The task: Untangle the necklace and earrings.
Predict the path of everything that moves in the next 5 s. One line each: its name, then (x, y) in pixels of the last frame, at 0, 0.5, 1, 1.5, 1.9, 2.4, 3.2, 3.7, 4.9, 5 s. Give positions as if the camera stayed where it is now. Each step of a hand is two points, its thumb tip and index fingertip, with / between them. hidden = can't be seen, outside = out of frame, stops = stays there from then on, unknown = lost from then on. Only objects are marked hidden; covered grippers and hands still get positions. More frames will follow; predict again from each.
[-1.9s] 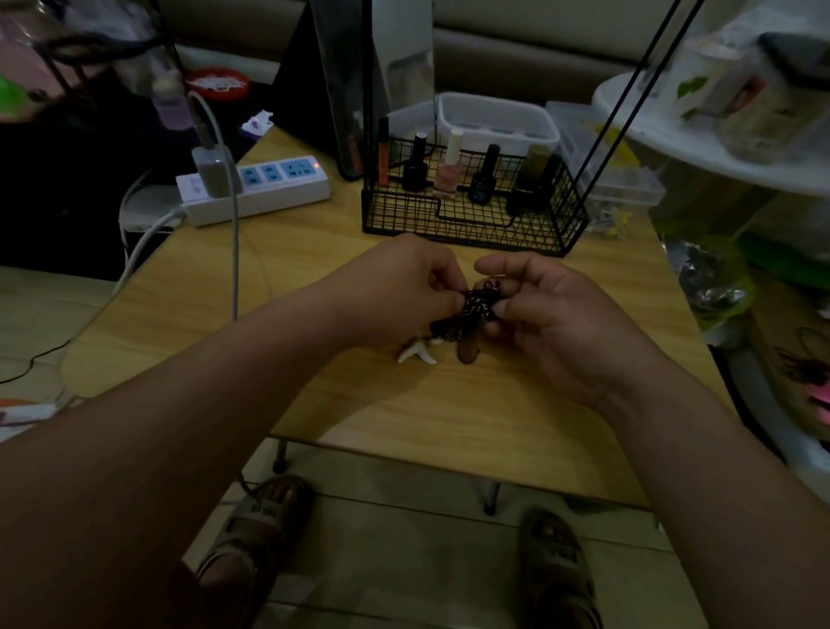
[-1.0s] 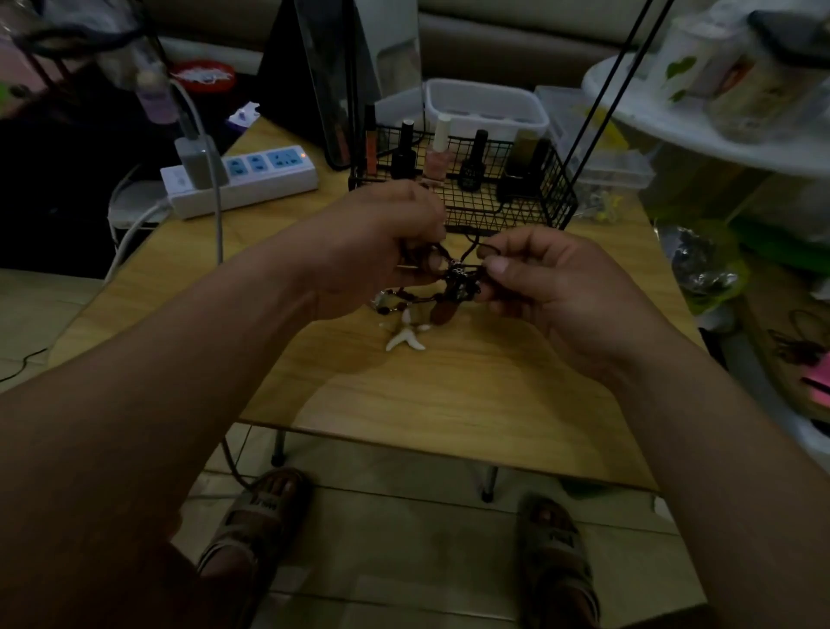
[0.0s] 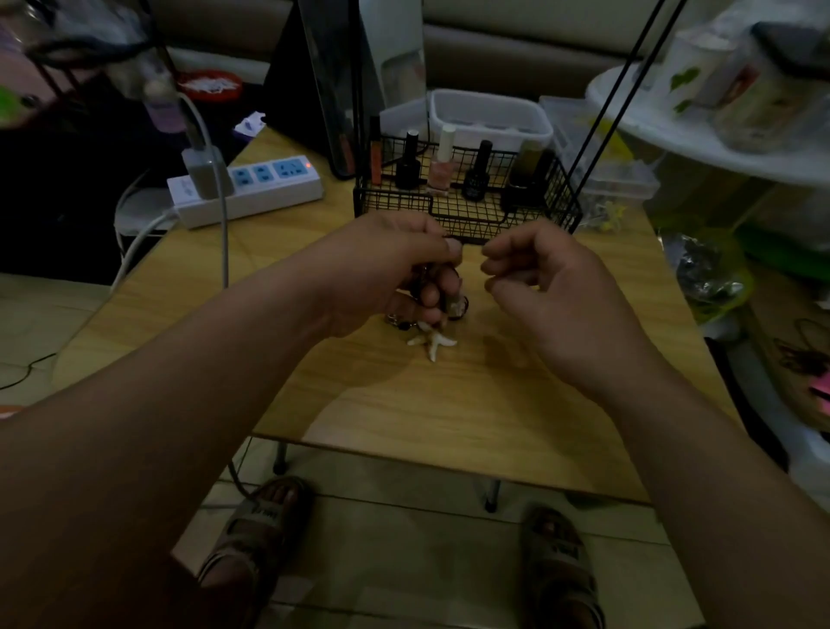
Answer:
tangled bunch of necklaces and earrings: (433, 298) (440, 294) (449, 293) (466, 279) (446, 300) (470, 281) (460, 267) (467, 305) (449, 302) (455, 290)
left hand: (456, 251)/(453, 260) (468, 234)/(465, 260) (452, 273)/(436, 270) (460, 210)/(457, 238) (461, 234)/(453, 251) (448, 260)/(443, 262) (433, 205)/(437, 223) (476, 254)/(479, 268) (456, 210)/(467, 214) (448, 196)/(463, 193)
right hand: (493, 285)/(488, 252) (448, 297)/(458, 282) (531, 237)/(511, 254) (546, 241)/(540, 261) (470, 286)/(467, 272) (519, 246)/(514, 255) (558, 215)/(559, 243) (534, 197)/(494, 207) (441, 302)/(439, 298) (462, 274)/(456, 276)

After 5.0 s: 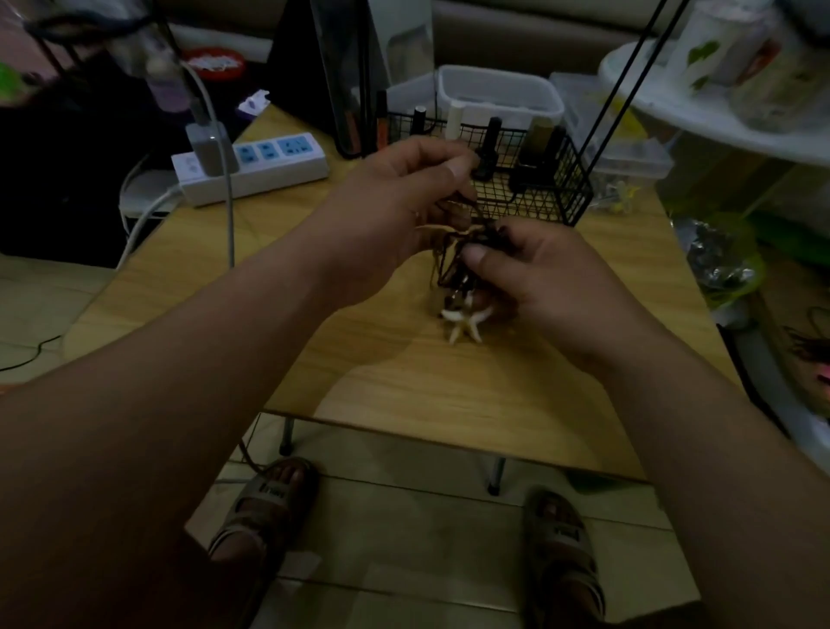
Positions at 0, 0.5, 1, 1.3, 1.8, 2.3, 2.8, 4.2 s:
tangled bunch of necklaces and earrings: (463, 268) (493, 247) (492, 255) (493, 256) (480, 255) (479, 242) (468, 251) (447, 253)
left hand: (457, 170)/(472, 168) (473, 251)/(472, 249) (450, 232)/(463, 217) (461, 228)/(457, 235) (457, 224)/(457, 215) (453, 194)/(475, 221) (454, 246)/(462, 239) (425, 196)/(423, 216)
right hand: (470, 252)/(464, 254) (508, 244)/(490, 231) (507, 247)/(497, 238) (509, 222)/(517, 234) (516, 219)/(510, 230) (522, 200)/(507, 222) (500, 243)/(497, 260) (531, 233)/(527, 255)

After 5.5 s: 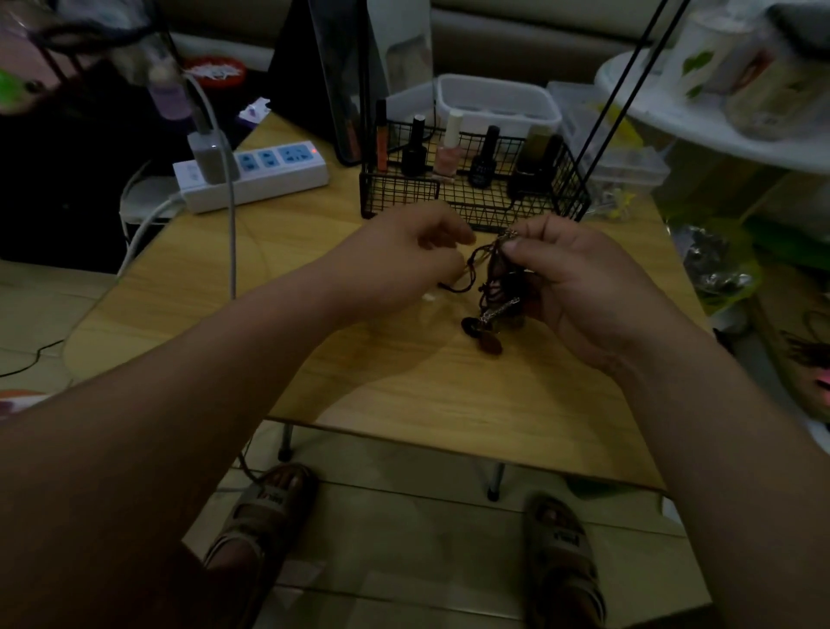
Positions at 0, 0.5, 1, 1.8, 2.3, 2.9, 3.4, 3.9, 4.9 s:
tangled bunch of necklaces and earrings: (497, 285) (472, 288) (474, 281) (426, 285) (431, 281) (489, 301) (481, 293) (460, 288) (493, 293)
left hand: (455, 255)/(475, 237) (466, 232)/(471, 247) (460, 236)/(461, 240) (447, 199)/(463, 239) (433, 254)/(470, 224) (445, 299)/(444, 290) (480, 266)/(464, 261) (441, 229)/(465, 235) (390, 129)/(412, 142)
right hand: (503, 248)/(501, 245) (499, 240)/(500, 249) (520, 223)/(507, 237) (530, 187)/(531, 230) (598, 135)/(586, 182) (580, 160)/(536, 156) (587, 154)/(556, 186) (501, 269)/(489, 239) (513, 233)/(492, 239)

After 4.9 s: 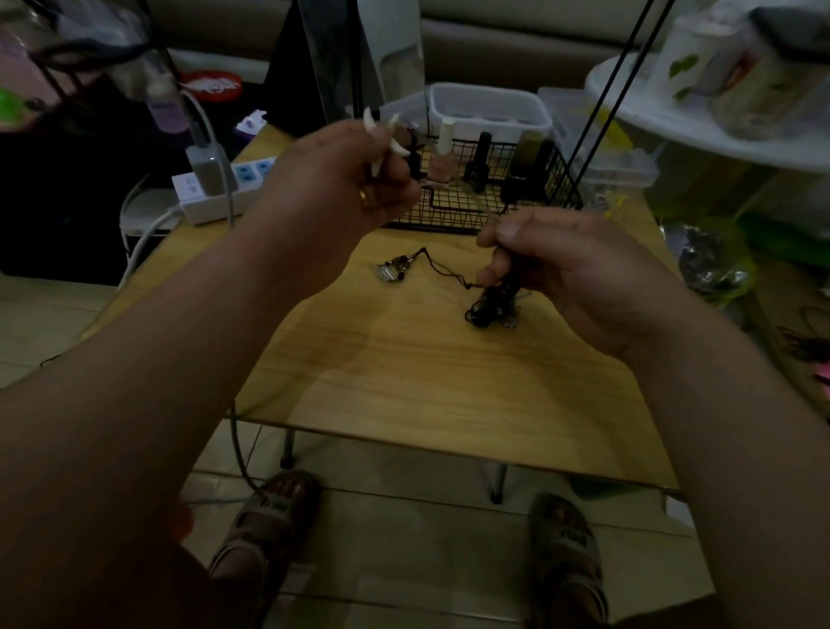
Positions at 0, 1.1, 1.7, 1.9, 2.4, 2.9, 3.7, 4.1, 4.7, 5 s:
tangled bunch of necklaces and earrings: (488, 296) (494, 291) (485, 293) (478, 294) (452, 279) (441, 276) (472, 296) (462, 283) stops
left hand: (382, 138)/(404, 150) (384, 249)/(356, 247) (474, 285)/(485, 254) (468, 239)/(464, 253) (423, 207)/(443, 225) (434, 215)/(436, 229) (465, 285)/(465, 297) (455, 267)/(449, 270) (464, 228)/(471, 238) (467, 226)/(452, 252)
right hand: (505, 237)/(485, 243) (536, 224)/(521, 252) (498, 230)/(478, 244) (500, 226)/(493, 248) (471, 283)/(463, 273) (505, 256)/(499, 240) (508, 229)/(503, 218) (518, 229)/(511, 219) (511, 275)/(494, 221) (489, 270)/(489, 246)

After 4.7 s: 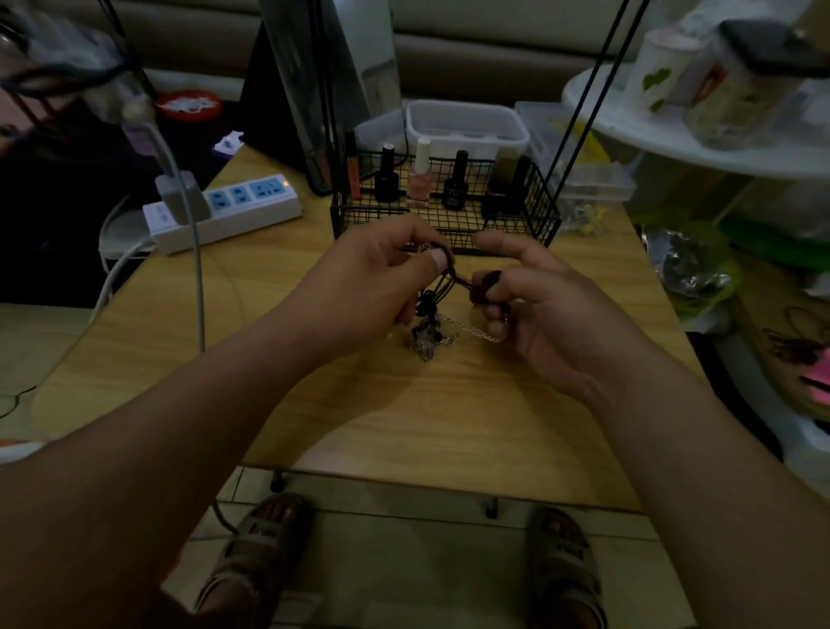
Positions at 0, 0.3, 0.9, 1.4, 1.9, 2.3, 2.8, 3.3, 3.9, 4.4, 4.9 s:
tangled bunch of necklaces and earrings: (437, 309) (437, 312) (420, 323) (413, 287) (428, 302) (420, 304) (441, 288) (444, 322) (447, 311) (448, 310) (443, 325)
left hand: (439, 254)/(446, 264) (442, 252)/(428, 279) (429, 239)/(431, 272) (392, 201)/(399, 230) (422, 211)/(450, 222) (401, 186)/(428, 196) (411, 202)/(423, 215) (458, 274)/(455, 278) (438, 272)/(442, 256) (434, 256)/(423, 266) (450, 262)/(448, 275)
right hand: (490, 298)/(471, 244) (467, 296)/(466, 270) (432, 305)/(431, 303) (502, 256)/(501, 274) (452, 293)/(443, 302) (482, 276)/(481, 242) (477, 254)/(473, 245) (482, 235)/(471, 251) (504, 233)/(491, 255) (475, 235)/(480, 254) (475, 233)/(476, 250)

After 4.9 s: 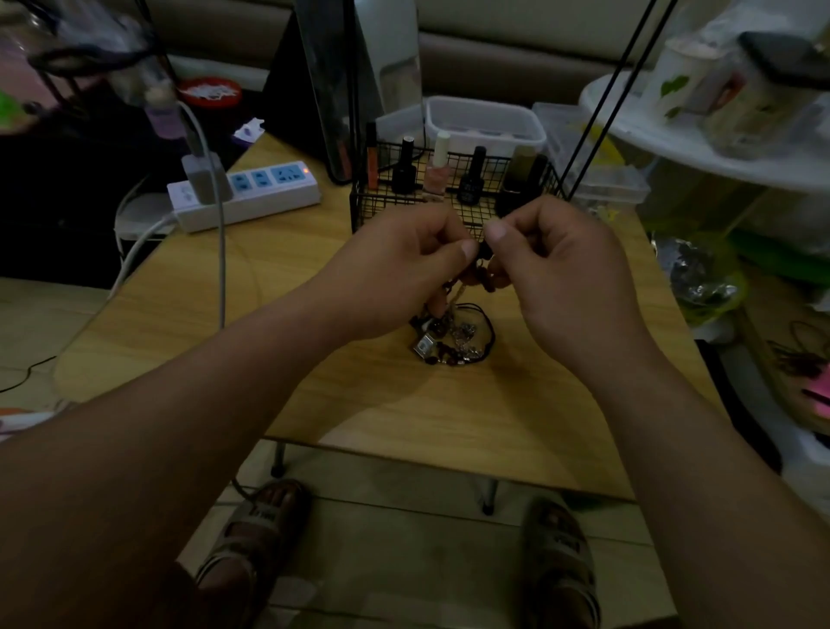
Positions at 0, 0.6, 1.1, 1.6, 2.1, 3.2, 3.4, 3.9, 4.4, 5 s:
tangled bunch of necklaces and earrings: (456, 311) (452, 329) (455, 326) (444, 317) (433, 319) (445, 314) (432, 308) (401, 311) (418, 316) (428, 315)
left hand: (467, 251)/(464, 263) (483, 298)/(488, 279) (454, 292)/(453, 289) (453, 252)/(453, 265) (425, 269)/(446, 260) (459, 279)/(468, 269) (441, 253)/(454, 242) (433, 245)/(433, 242) (429, 291)/(441, 284) (442, 262)/(446, 263)
right hand: (493, 222)/(494, 239) (566, 198)/(534, 204) (630, 178)/(596, 183) (480, 278)/(469, 279) (482, 289)/(455, 275) (468, 291)/(459, 288) (438, 330)/(440, 309) (479, 272)/(472, 292) (526, 236)/(520, 265) (463, 297)/(462, 290)

